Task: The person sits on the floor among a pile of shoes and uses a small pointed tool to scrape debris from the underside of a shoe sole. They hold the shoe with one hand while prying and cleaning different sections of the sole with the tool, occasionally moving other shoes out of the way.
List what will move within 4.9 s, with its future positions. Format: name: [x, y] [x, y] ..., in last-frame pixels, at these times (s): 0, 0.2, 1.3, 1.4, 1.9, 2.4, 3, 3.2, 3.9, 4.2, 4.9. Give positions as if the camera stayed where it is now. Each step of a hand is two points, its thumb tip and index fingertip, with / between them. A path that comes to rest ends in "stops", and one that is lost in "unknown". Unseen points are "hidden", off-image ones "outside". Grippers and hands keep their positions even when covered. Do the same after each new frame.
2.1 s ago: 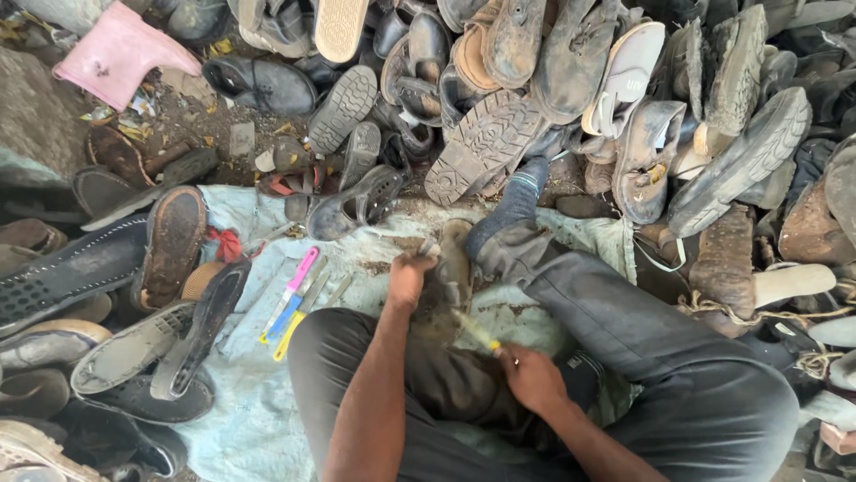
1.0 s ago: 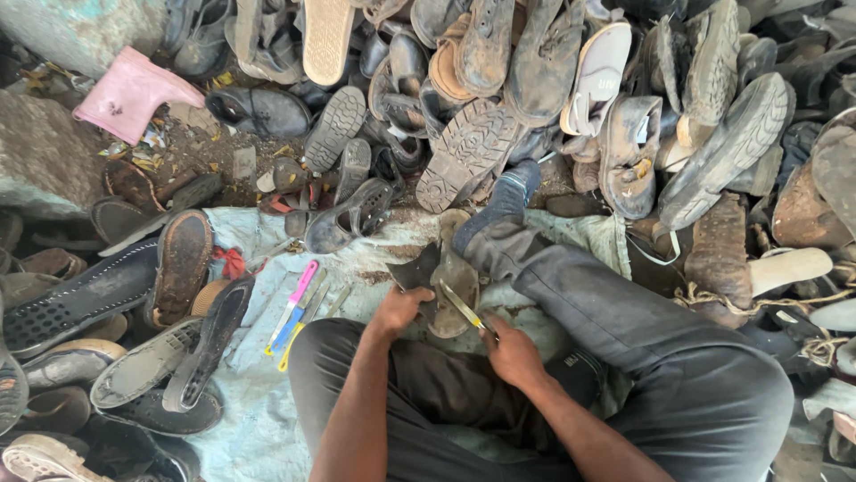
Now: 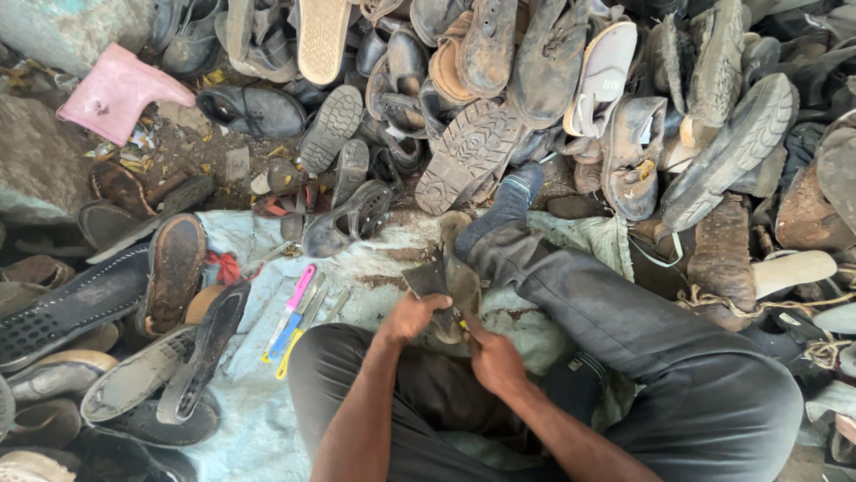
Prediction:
knife with yellow band: [461, 323] [473, 340] [459, 301] [460, 302] [444, 297] [459, 310] [445, 317] [479, 363] [467, 280] [459, 272] [448, 281]
black leather shoe upper piece: [427, 278] [422, 278] [408, 260] [407, 262] [410, 264] [417, 262] [422, 265] [402, 256] [406, 306] [397, 306] [390, 302]
left hand: [445, 299]/[446, 298] [434, 300]/[448, 293] [416, 268]/[413, 273] [428, 275]/[418, 273] [427, 294]/[406, 284] [433, 294]/[413, 283] [436, 295]/[419, 284] [419, 271]/[403, 264] [437, 262]/[425, 255] [440, 264]/[437, 263] [431, 272]/[431, 262]
right hand: [472, 340]/[468, 315] [480, 361]/[479, 334] [476, 319]/[468, 300] [475, 319]/[464, 301] [460, 307]/[453, 304] [477, 330]/[469, 321] [469, 336]/[472, 337] [495, 372]/[480, 355] [475, 296]/[474, 278] [467, 289]/[463, 270] [459, 297]/[454, 292]

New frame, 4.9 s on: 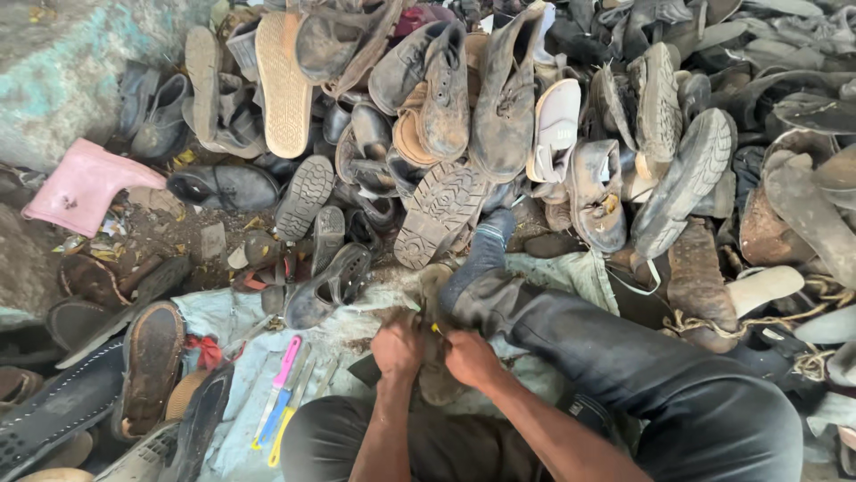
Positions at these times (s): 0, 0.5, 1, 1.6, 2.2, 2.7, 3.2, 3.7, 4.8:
knife with yellow band: [436, 328] [452, 348] [476, 330] [546, 298] [676, 290] [547, 313] [505, 330] [504, 326] [480, 343]
worn tan shoe sole: [436, 337] [436, 337] [436, 337] [436, 337] [450, 330] outside hidden hidden hidden
black leather shoe upper piece: [379, 359] [361, 330] [402, 337] [487, 318] hidden hidden hidden hidden hidden
small dusty black strap shoe: [328, 287] [328, 287] [328, 287] [328, 287] [328, 287] [328, 287] [335, 273] [406, 327] [430, 324]
left hand: [417, 322]/[416, 311] [336, 306]/[330, 308] [348, 335]/[351, 333] [410, 352]/[413, 349] [445, 338]/[446, 346] [86, 476]/[78, 441] [328, 276]/[313, 266] [415, 340]/[393, 328] [448, 333]/[437, 328]
right hand: [449, 344]/[444, 338] [466, 365]/[458, 348] [471, 368]/[475, 367] [520, 354]/[539, 344] [607, 320]/[617, 325] [525, 351]/[536, 356] [505, 367]/[523, 371] [504, 360]/[521, 370] [491, 369]/[492, 349]

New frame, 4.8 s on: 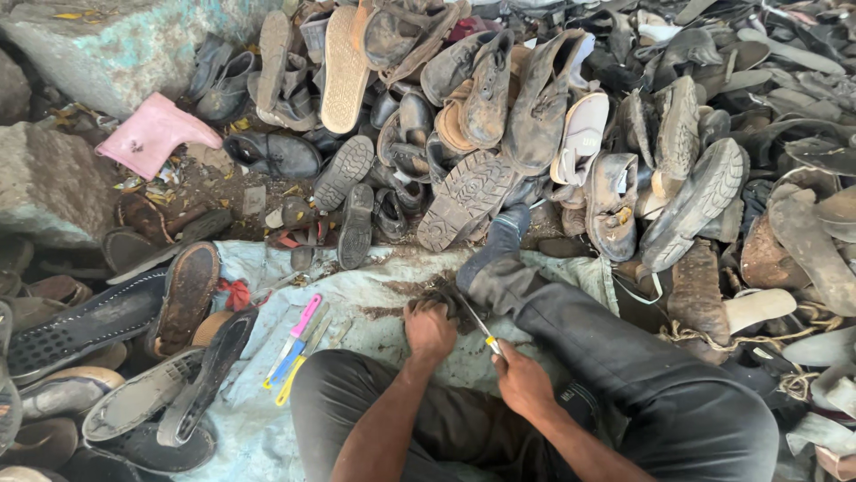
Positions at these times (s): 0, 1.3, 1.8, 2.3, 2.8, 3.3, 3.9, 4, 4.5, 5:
knife with yellow band: [486, 333] [461, 339] [456, 354] [444, 348] [439, 368] [488, 373] [479, 382] [479, 371] [496, 357] [479, 330]
small dusty black strap shoe: [441, 308] [445, 302] [445, 304] [447, 309] [435, 314] [457, 313] [432, 311] [431, 297] [436, 284] [438, 286]
left hand: [457, 320]/[447, 313] [449, 310]/[441, 310] [450, 309]/[441, 310] [447, 309]/[438, 311] [427, 328]/[424, 328] [465, 329]/[460, 328] [453, 339]/[446, 326] [456, 324]/[453, 321] [465, 301]/[458, 305] [456, 298]/[447, 313]
right hand: [493, 358]/[496, 341] [466, 352]/[462, 352] [459, 364]/[450, 362] [442, 369]/[438, 373] [437, 375]/[433, 380] [496, 390]/[499, 392] [489, 400]/[490, 396] [490, 390]/[492, 386] [501, 372]/[504, 368] [478, 345]/[483, 342]

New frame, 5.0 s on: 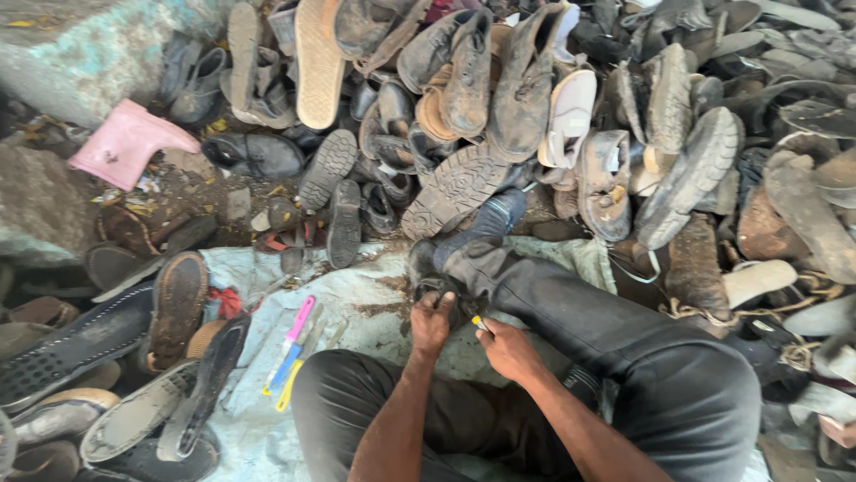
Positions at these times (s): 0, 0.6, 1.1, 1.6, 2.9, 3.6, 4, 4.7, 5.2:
knife with yellow band: [477, 321] [480, 347] [475, 351] [463, 337] [472, 323] [466, 318] [461, 337] [446, 346] [446, 348]
small dusty black strap shoe: [432, 280] [432, 280] [434, 282] [437, 281] [411, 304] [411, 300] [408, 299] [399, 294] [421, 293]
left hand: [451, 291]/[444, 306] [449, 292]/[445, 310] [450, 286]/[449, 301] [432, 277]/[440, 277] [454, 293]/[440, 284] [451, 286]/[445, 285] [439, 285]/[435, 285] [412, 282]/[412, 275] [409, 312]/[411, 300]
right hand: [477, 337]/[482, 333] [484, 357]/[481, 353] [477, 366]/[478, 352] [461, 359]/[462, 353] [476, 333]/[475, 330] [470, 335]/[467, 338] [459, 339]/[460, 338] [450, 355]/[448, 337] [449, 360]/[450, 348]

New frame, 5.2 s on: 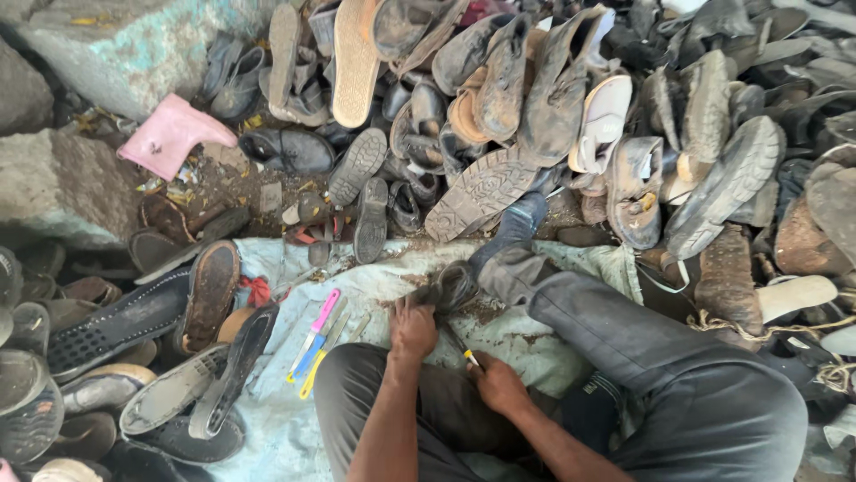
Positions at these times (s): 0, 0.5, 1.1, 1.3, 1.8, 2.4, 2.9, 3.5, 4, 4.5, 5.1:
knife with yellow band: [464, 349] [493, 329] [482, 343] [485, 374] [478, 385] [487, 340] [474, 354] [467, 333] [462, 341] [454, 339] [497, 345]
small dusty black strap shoe: [441, 293] [459, 288] [469, 287] [466, 288] [467, 293] [429, 293] [412, 298] [413, 316] [413, 324] [405, 347] [240, 390]
left hand: [429, 311]/[431, 300] [481, 311]/[478, 308] [480, 309]/[474, 305] [478, 303]/[476, 308] [474, 300]/[468, 302] [457, 309]/[439, 314] [442, 316]/[429, 325] [441, 331]/[429, 332] [437, 342]/[429, 345] [440, 363]/[436, 363] [267, 371]/[250, 370]
right hand: [467, 361]/[468, 350] [487, 332]/[486, 323] [481, 358]/[483, 367] [482, 382]/[481, 366] [474, 401]/[478, 394] [490, 364]/[493, 342] [482, 365]/[478, 339] [477, 353]/[475, 348] [476, 361]/[467, 349] [475, 362]/[465, 346] [507, 371]/[507, 346]

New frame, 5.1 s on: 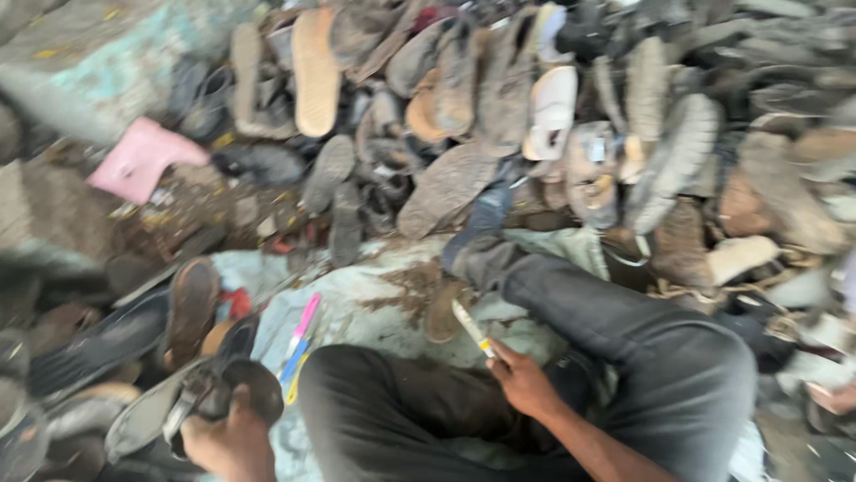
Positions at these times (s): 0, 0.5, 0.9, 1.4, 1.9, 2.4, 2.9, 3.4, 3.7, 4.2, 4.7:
knife with yellow band: [476, 335] [500, 320] [498, 314] [492, 321] [511, 304] [508, 299] [483, 319] [493, 328] [473, 313] [478, 333] [465, 324]
brown shoe with treaded sole: [447, 190] [447, 190] [447, 190] [447, 190] [419, 240] [406, 284] [415, 286] [432, 284] [440, 285] stops
left hand: [250, 379]/[232, 380] [492, 275]/[481, 277] [431, 325]/[432, 321] [427, 235]/[392, 210] [428, 279]/[415, 263] [402, 316]/[397, 313] [427, 307]/[428, 299] [448, 302]/[445, 299] [447, 303]/[445, 303] [445, 314]/[444, 311] [445, 315]/[442, 308]
right hand: [488, 358]/[487, 335] [503, 341]/[506, 321] [503, 342]/[504, 320] [498, 348]/[500, 326] [514, 332]/[516, 317] [512, 331]/[513, 310] [496, 351]/[498, 326] [506, 360]/[510, 333] [487, 336]/[480, 310] [493, 356]/[490, 328] [471, 340]/[469, 333]

